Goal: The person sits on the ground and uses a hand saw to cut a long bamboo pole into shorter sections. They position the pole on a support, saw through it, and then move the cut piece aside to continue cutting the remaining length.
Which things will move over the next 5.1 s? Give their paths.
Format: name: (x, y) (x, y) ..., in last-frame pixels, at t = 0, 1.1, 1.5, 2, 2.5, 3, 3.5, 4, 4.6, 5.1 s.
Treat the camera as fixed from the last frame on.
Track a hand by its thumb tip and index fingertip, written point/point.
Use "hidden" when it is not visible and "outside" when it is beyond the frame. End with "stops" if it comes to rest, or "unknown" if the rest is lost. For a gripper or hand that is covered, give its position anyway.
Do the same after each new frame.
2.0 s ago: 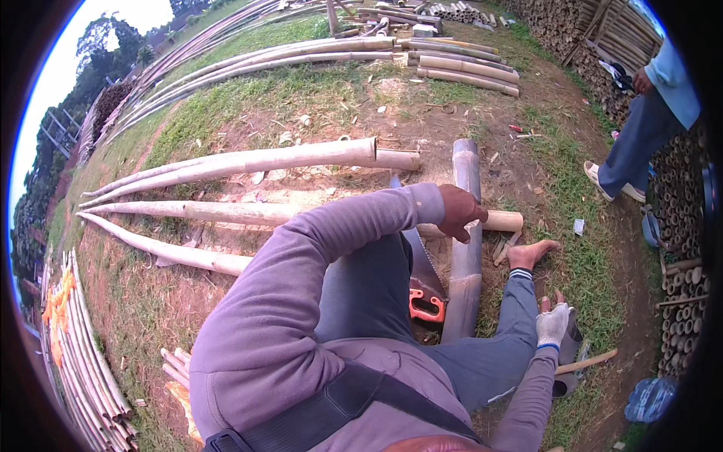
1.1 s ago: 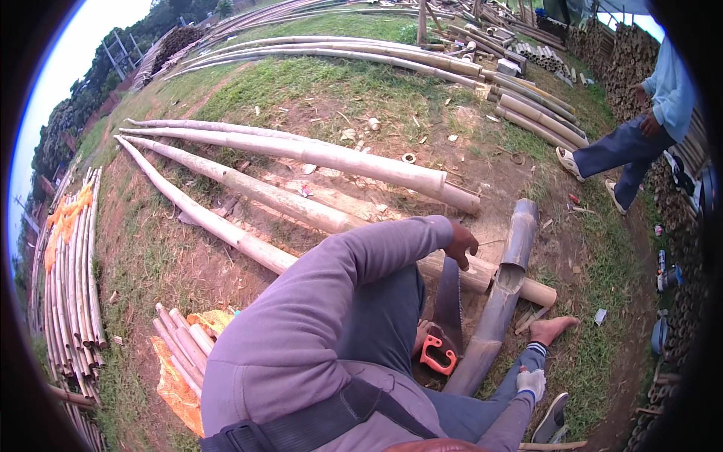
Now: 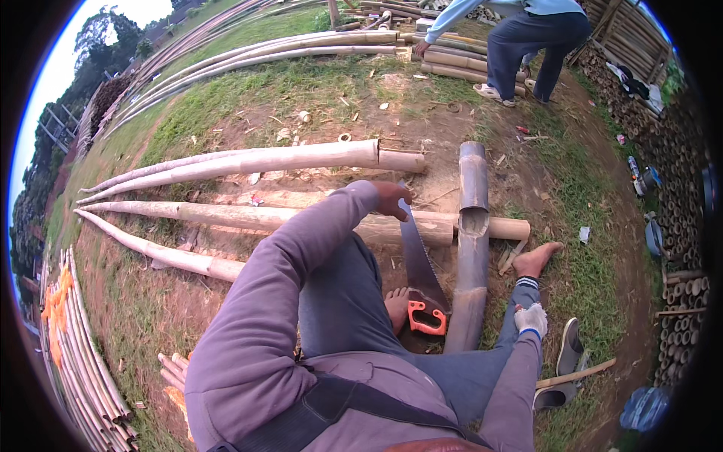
left hand: (405, 222)/(409, 203) (392, 214)/(392, 197) (389, 214)/(391, 197) (393, 213)/(394, 197) (392, 214)/(393, 198) (396, 216)/(398, 199) (392, 216)/(393, 198) (427, 237)/(436, 222) outside outside
right hand: (520, 309)/(537, 308) (512, 307)/(531, 305) (514, 309)/(537, 300) (532, 254)/(558, 250) (515, 308)/(532, 304) (516, 307)/(532, 308) (516, 306)/(532, 308) (519, 308)/(532, 309) (518, 300)/(533, 299) (522, 308)/(537, 307)

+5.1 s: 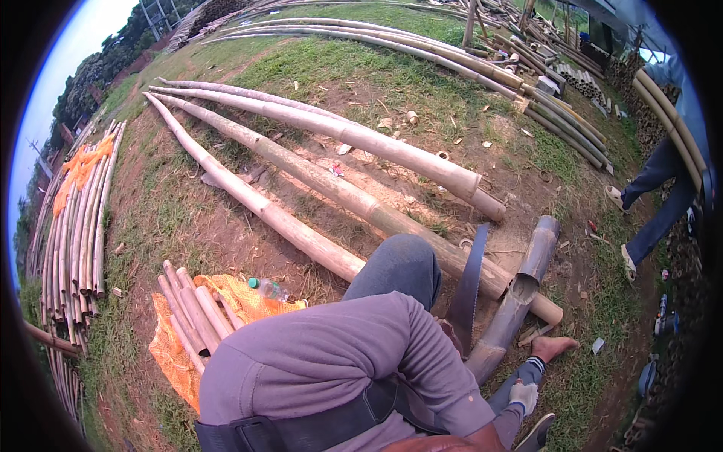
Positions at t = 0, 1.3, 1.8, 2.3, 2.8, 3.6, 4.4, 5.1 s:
hand saw with orange handle: (463, 305) (463, 305) (463, 305) (477, 312) (486, 335) (462, 311) (455, 323) (455, 323)
long bamboo pole: (333, 188) (333, 188) (333, 188) (407, 230) (410, 242) (416, 250) (493, 261) (557, 302)
left hand: outside outside (434, 225)/(437, 207) (396, 245)/(421, 223) (393, 254)/(419, 235) (398, 259)/(402, 245) (482, 271)/(509, 234) (494, 282)/(519, 255)
right hand: (520, 381)/(532, 386) (471, 323)/(496, 306) (456, 325)/(460, 321) (463, 347)/(468, 345) (467, 364)/(476, 362) (458, 334)/(471, 329) (617, 339)/(612, 332) (518, 442)/(514, 448)

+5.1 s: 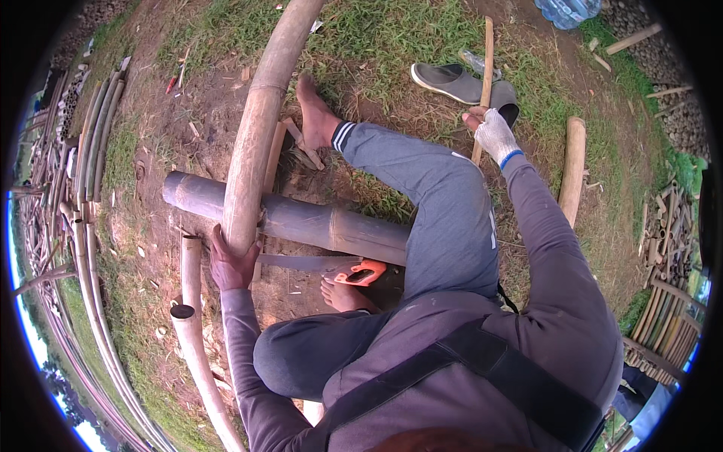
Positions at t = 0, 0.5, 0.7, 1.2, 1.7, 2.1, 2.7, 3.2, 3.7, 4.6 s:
hand saw with orange handle: (322, 266) (322, 266) (322, 266) (322, 266) (322, 266) (322, 266) (322, 266) (319, 254) (355, 273) (314, 267)
long bamboo pole: (239, 220) (235, 331) (235, 331) (235, 331) (235, 331) (235, 331) (241, 258) (244, 252) (245, 259) (243, 267)
flat bamboo measuring stick: (487, 90) (477, 88) (485, 88) (290, 102) (294, 74) (288, 74) (263, 99) (249, 114) (241, 150) (234, 175)
left hand: (257, 245)/(217, 224) (226, 286)/(196, 271) (230, 305)/(205, 294) (324, 209)/(288, 179) (303, 198)/(277, 180) (283, 195)/(257, 175) (234, 188)/(218, 170) (240, 192)/(226, 180) (237, 192)/(221, 178) (239, 203)/(216, 192)
right hand: (463, 120)/(471, 114) (460, 157)/(464, 156) (482, 120)/(479, 119) (293, 132)/(290, 127) (285, 127)/(284, 123) (271, 130)/(267, 128) (326, 267)/(322, 256) (366, 288)/(363, 284) (403, 285)/(381, 269) (364, 298)/(347, 275)

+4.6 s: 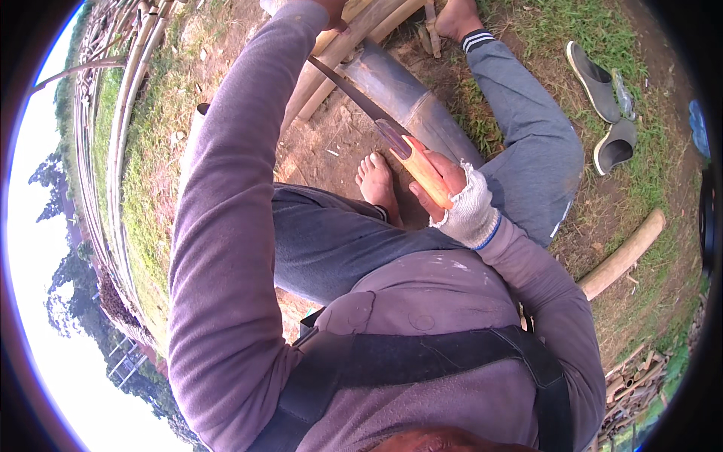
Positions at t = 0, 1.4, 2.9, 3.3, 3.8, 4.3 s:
hand saw with orange handle: (384, 124) (403, 143) (508, 98) (338, 104) (329, 94) (340, 99)
long bamboo pole: (311, 77) (289, 90) (275, 95) (271, 115) (266, 120) (272, 114)
flat bamboo measuring stick: (352, 9) hidden (483, 34) stops
left hand: (343, 30)/(324, 11) (336, 6)/outside (328, 71)/(308, 31) (303, 118)/(276, 89) stops
right hand: (414, 186)/(415, 151) (445, 210)/(460, 175) (554, 198)/(561, 169) (411, 157)/(421, 122) (402, 144)/(411, 113) (397, 153)/(406, 122)

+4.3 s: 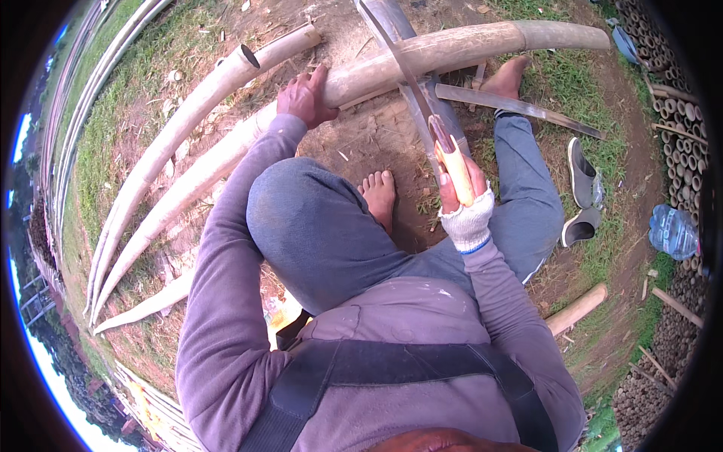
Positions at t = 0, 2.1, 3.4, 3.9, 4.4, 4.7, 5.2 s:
hand saw with orange handle: (427, 111) (446, 151) (408, 56) (404, 51) (406, 45) (446, 151) (441, 136)
right hand: (441, 177)/(458, 154) (465, 221)/(473, 220) (422, 103)/(441, 107) (416, 91)/(434, 96) (418, 84)/(435, 91) (464, 227)/(474, 231) (462, 214)/(473, 218)

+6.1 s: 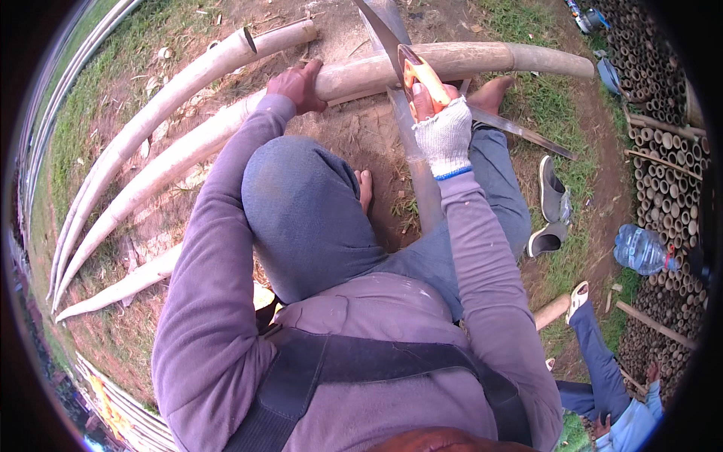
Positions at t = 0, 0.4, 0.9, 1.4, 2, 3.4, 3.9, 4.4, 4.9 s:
hand saw with orange handle: (398, 56) (412, 98) (428, 138) (432, 154) (429, 146) (402, 80) (398, 60) stops
right hand: (414, 86)/(426, 90) (438, 161)/(445, 165) (449, 214)/(453, 213) (451, 235)/(460, 236) (442, 219)/(449, 217) (416, 130)/(429, 128) (409, 97)/(420, 95) stops

